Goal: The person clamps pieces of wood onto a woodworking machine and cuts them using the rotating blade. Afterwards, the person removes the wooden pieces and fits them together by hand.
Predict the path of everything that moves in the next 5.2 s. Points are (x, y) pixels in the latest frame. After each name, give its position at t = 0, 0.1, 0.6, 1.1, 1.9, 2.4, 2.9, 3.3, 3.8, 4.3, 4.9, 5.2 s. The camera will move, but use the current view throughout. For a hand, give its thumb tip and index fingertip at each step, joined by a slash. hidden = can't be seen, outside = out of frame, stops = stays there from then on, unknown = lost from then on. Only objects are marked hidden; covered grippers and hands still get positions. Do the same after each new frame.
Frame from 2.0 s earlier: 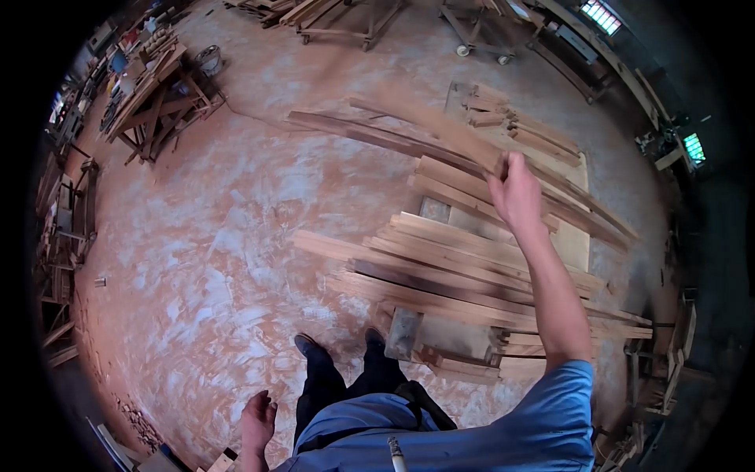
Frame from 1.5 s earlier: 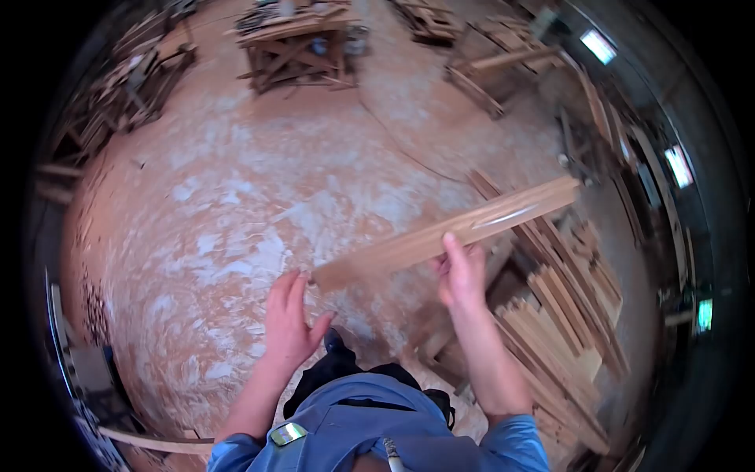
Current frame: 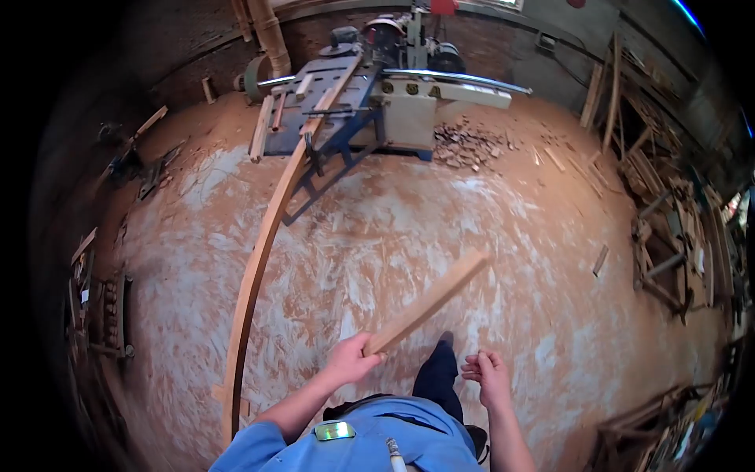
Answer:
plain wooden rail: (427, 303) (414, 259) (365, 161) (338, 127) (413, 129) (438, 104) (450, 72) stops
large blue C-clamp: (321, 112) (321, 112) (321, 112) (318, 111) (347, 120) (401, 123) (458, 109) stops
slotted steel sliding table: (319, 104) (319, 104) (319, 104) (319, 104) (347, 91) (393, 92) (435, 79) (445, 64) (438, 68) stops
left hand: (384, 359)/(377, 344) (382, 318)/(374, 305) (367, 207)/(355, 204) (354, 153)/(341, 158) (458, 140)/(449, 147) (467, 124)/(454, 125) (467, 82)/(455, 80) (453, 70)/(444, 69) stops
right hand: (482, 353)/(476, 354) (493, 320)/(488, 323) (428, 152)/(430, 150) (366, 114)/(367, 108) (382, 113)/(386, 118) (445, 125)/(446, 127) (506, 112)/(495, 122) (495, 66)/(493, 69) (482, 70)/(480, 73) stops

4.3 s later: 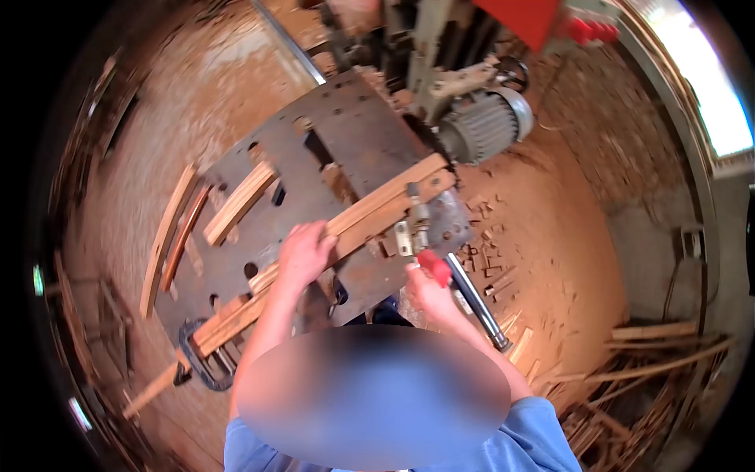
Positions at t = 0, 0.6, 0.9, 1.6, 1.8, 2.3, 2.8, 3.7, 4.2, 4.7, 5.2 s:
plain wooden rail: (355, 215) (374, 208) (375, 209) (374, 207) (375, 206) (375, 206) (373, 206) (375, 205) (360, 216) (324, 245) (324, 245)
large blue C-clamp: (193, 358) (193, 358) (193, 358) (193, 358) (193, 358) (193, 358) (193, 358) (193, 358) (193, 358) (193, 358) (203, 382)
slotted steel sliding table: (316, 206) (333, 193) (337, 195) (334, 201) (334, 201) (333, 201) (331, 202) (331, 205) (314, 210) (269, 246) (269, 246)
left hand: (332, 240)/(324, 223) (335, 243)/(328, 227) (336, 246)/(329, 226) (338, 244)/(330, 223) (339, 245)/(331, 222) (339, 244)/(333, 222) (340, 243)/(334, 222) (340, 244)/(333, 225) (344, 242)/(335, 226) (253, 300)/(236, 276) (202, 346)/(189, 329)
right hand: (409, 264)/(409, 276) (413, 278)/(412, 280) (413, 275)/(408, 280) (412, 274)/(408, 281) (413, 273)/(408, 280) (413, 273)/(410, 279) (414, 272)/(409, 280) (413, 272)/(408, 279) (419, 274)/(413, 279) (369, 370)/(371, 359) (256, 414)/(268, 407)

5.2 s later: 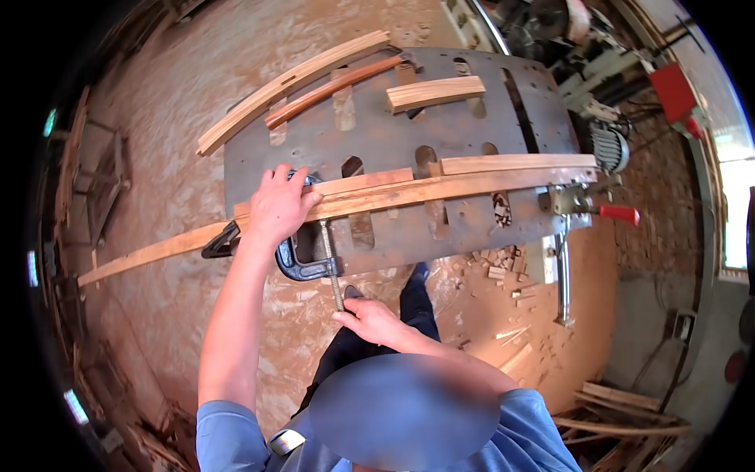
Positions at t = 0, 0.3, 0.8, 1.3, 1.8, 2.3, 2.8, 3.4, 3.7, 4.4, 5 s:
large blue C-clamp: (284, 248) (283, 249) (283, 248) (284, 246) (291, 241) (436, 254) (464, 257) (460, 255) (460, 254) (439, 256) (312, 228)
reddish wooden stop block: (329, 189) (326, 188) (323, 190) (323, 190) (338, 188) (332, 187) (348, 184) (356, 182) stops
left hand: (314, 198)/(304, 170) (314, 196)/(302, 171) (313, 197)/(302, 172) (313, 196)/(300, 168) (298, 188)/(294, 166) (323, 195)/(321, 183) (341, 190)/(340, 179) (345, 190)/(346, 178) (347, 189)/(348, 176) (348, 189)/(348, 174) (341, 181)/(340, 173)
right hand: (335, 318)/(346, 314) (330, 315)/(355, 317) (334, 317)/(347, 314) (327, 281)/(329, 287) (331, 285)/(332, 288) (446, 298)/(435, 300) (470, 300)/(458, 300) (467, 299)/(456, 299) (466, 300)/(456, 299) (451, 299)/(441, 300) (346, 246)/(344, 264)

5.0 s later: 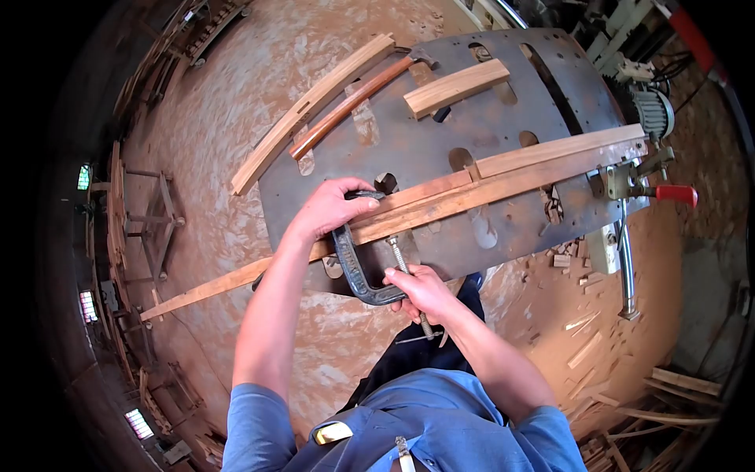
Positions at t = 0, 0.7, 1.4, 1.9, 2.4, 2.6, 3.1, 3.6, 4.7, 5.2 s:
plain wooden rail: (564, 146) (564, 146) (564, 146) (564, 146) (564, 146) (564, 146) (577, 146) (561, 160) (588, 156) (604, 170)
wooden rail with mortise and tenons: (308, 105) (308, 105) (308, 105) (308, 105) (308, 105) (308, 105) (308, 105) (308, 105) (453, 115) (550, 158)
large blue C-clamp: (349, 257) (342, 261) (348, 261) (347, 263) (349, 265) (352, 266) (382, 259) stops
reddish wooden stop block: (390, 202) (377, 208) (388, 202) (386, 205) (384, 205) (387, 206) (398, 222) stops
left hand: (372, 204)/(371, 194) (378, 201)/(374, 189) (381, 197)/(378, 193) (381, 199)/(374, 193) (380, 196)/(374, 195) (379, 189)/(371, 188) (538, 161)/(533, 138) (508, 147)/(500, 130) (413, 154)/(396, 117) (541, 172)/(534, 144)
right hand: (387, 270)/(389, 286) (396, 274)/(405, 272) (400, 332)/(408, 335) (434, 313)/(421, 326) (444, 307)/(424, 318) (488, 305)/(477, 313) (574, 221)/(566, 221) (575, 153)/(577, 138) (572, 145)/(581, 152) (581, 174)/(588, 167)

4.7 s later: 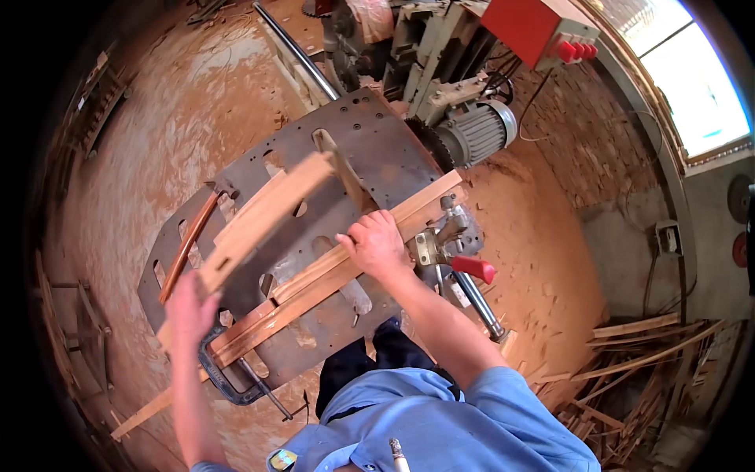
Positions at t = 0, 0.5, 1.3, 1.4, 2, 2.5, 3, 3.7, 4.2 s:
plain wooden rail: (373, 231) (400, 235) (385, 252) (388, 252) (388, 251) (389, 253) (382, 257) (426, 228) (429, 225)
wooden rail with mortise and tenons: (245, 240) (350, 235) (364, 239) (365, 236) (369, 237) (371, 237) (370, 241) (395, 221) (393, 219)
slotted steel sliding table: (316, 242) (316, 242) (316, 242) (316, 242) (316, 242) (316, 242) (316, 242) (336, 229) (337, 228)
left hand: (214, 296)/(195, 273) (329, 264)/(317, 241) (355, 255)/(341, 244) (356, 254)/(343, 244) (354, 247)/(346, 246) (351, 246)/(347, 246) (354, 249)/(349, 247) (377, 279)/(359, 232) (364, 235)/(362, 226)
right hand: (341, 237)/(355, 237) (364, 255)/(371, 245) (388, 256)/(385, 245) (387, 254)/(383, 243) (380, 246)/(375, 236) (378, 246)/(375, 236) (374, 246)/(374, 236) (382, 247)/(390, 241) (387, 246)/(394, 240)

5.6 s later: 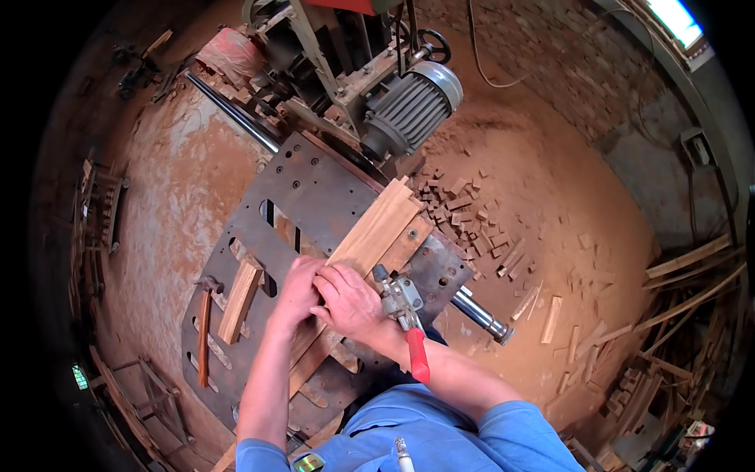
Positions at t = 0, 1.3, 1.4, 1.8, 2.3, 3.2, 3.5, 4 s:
plain wooden rail: (368, 260) (347, 285) (347, 285) (348, 281) (346, 277) (340, 278) (337, 279) (352, 296)
wooden rail with mortise and tenons: (342, 255) (326, 275) (327, 276) (328, 272) (326, 272) (320, 275) (318, 276) (332, 287)
slotted steel sliding table: (310, 269) (292, 279) (292, 279) (292, 279) (296, 275) (294, 276) (292, 278) (295, 293)
left hand: (328, 281)/(331, 263) (345, 334)/(319, 291) (346, 334)/(320, 290) (346, 333)/(319, 290) (342, 331)/(316, 290) (338, 326)/(312, 286) (338, 326)/(312, 286) (354, 326)/(331, 296)
right hand: (316, 308)/(317, 275) outside outside (467, 281)/(462, 303) (416, 294)/(410, 306) (411, 289)/(401, 296) (415, 288)/(402, 298) (437, 304)/(427, 311)

